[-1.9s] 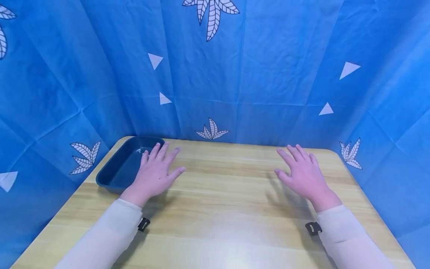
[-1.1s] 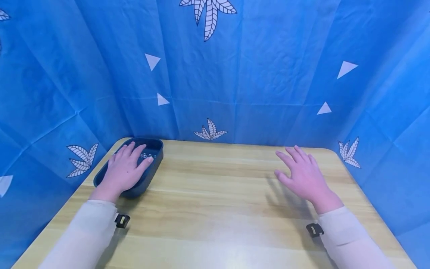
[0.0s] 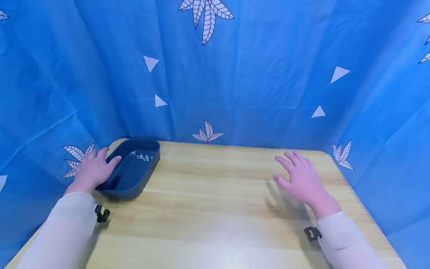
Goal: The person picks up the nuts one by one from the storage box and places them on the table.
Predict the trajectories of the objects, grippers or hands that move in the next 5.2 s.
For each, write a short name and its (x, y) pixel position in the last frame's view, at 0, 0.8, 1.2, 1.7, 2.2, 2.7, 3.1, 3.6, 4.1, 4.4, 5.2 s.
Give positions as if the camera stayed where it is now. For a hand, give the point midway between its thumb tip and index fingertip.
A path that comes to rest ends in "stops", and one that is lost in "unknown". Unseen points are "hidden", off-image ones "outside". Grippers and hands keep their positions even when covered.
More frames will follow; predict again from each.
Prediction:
dark blue storage box: (127, 167) (129, 168) (128, 169) (133, 169) (140, 172) (154, 176) (168, 180) (181, 183) (195, 191) (205, 196) (213, 201)
left hand: (109, 151) (103, 158) (106, 162) (111, 165) (116, 167) (129, 169) (143, 172) (157, 172) (170, 178) (180, 182) (190, 174)

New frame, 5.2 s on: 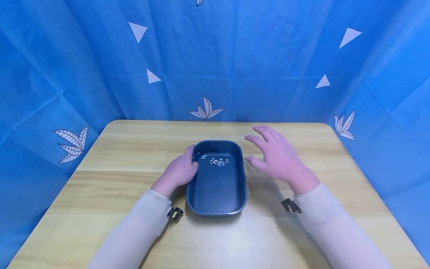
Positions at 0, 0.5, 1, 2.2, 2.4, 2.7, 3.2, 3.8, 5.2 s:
right hand: (244, 148) (229, 146) (222, 138) (210, 157) (211, 160) (213, 161) (215, 165) (217, 167) (224, 175)

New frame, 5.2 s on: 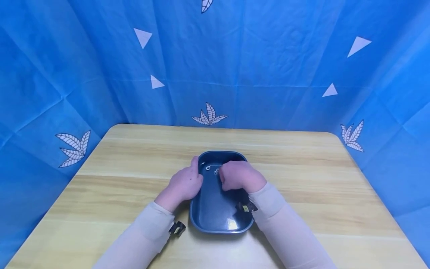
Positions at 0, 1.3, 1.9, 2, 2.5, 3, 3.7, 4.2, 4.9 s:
silver hex nut: hidden hidden hidden hidden hidden (252, 157) (260, 159) (259, 162) (256, 167)
right hand: (225, 185) (215, 181) (220, 173) (222, 172) (235, 166) (252, 157) (259, 159) (259, 162) (257, 169)

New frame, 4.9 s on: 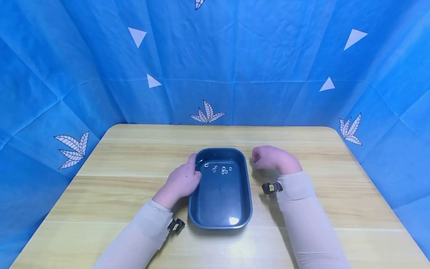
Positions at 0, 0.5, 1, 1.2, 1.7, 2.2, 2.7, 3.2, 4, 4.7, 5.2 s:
right hand: (255, 165) (253, 167) (253, 168) (252, 167) (252, 167) (251, 164) (251, 159) (245, 153) (233, 152) (223, 153) (213, 158)

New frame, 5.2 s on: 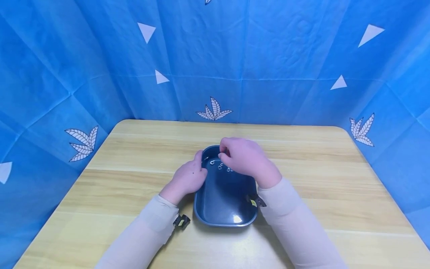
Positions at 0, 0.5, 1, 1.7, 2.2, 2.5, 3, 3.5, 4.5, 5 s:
right hand: (219, 155) (211, 161) (209, 168) (211, 171) (211, 173) (213, 174) (215, 178) (219, 181) (215, 172) (215, 169)

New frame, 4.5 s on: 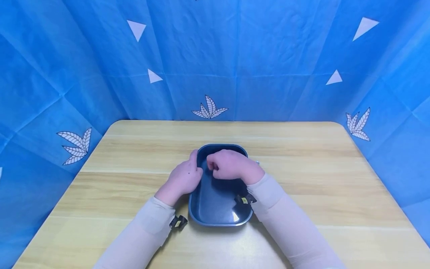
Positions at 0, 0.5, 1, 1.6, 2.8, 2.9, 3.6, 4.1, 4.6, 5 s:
silver hex nut: hidden hidden hidden (216, 164) (251, 146) (253, 146) (260, 149) (261, 154) (263, 159) hidden
right hand: (211, 171) (211, 168) (213, 166) (216, 163) (250, 146) (251, 146) (258, 150) (262, 155) (264, 160) (265, 164)

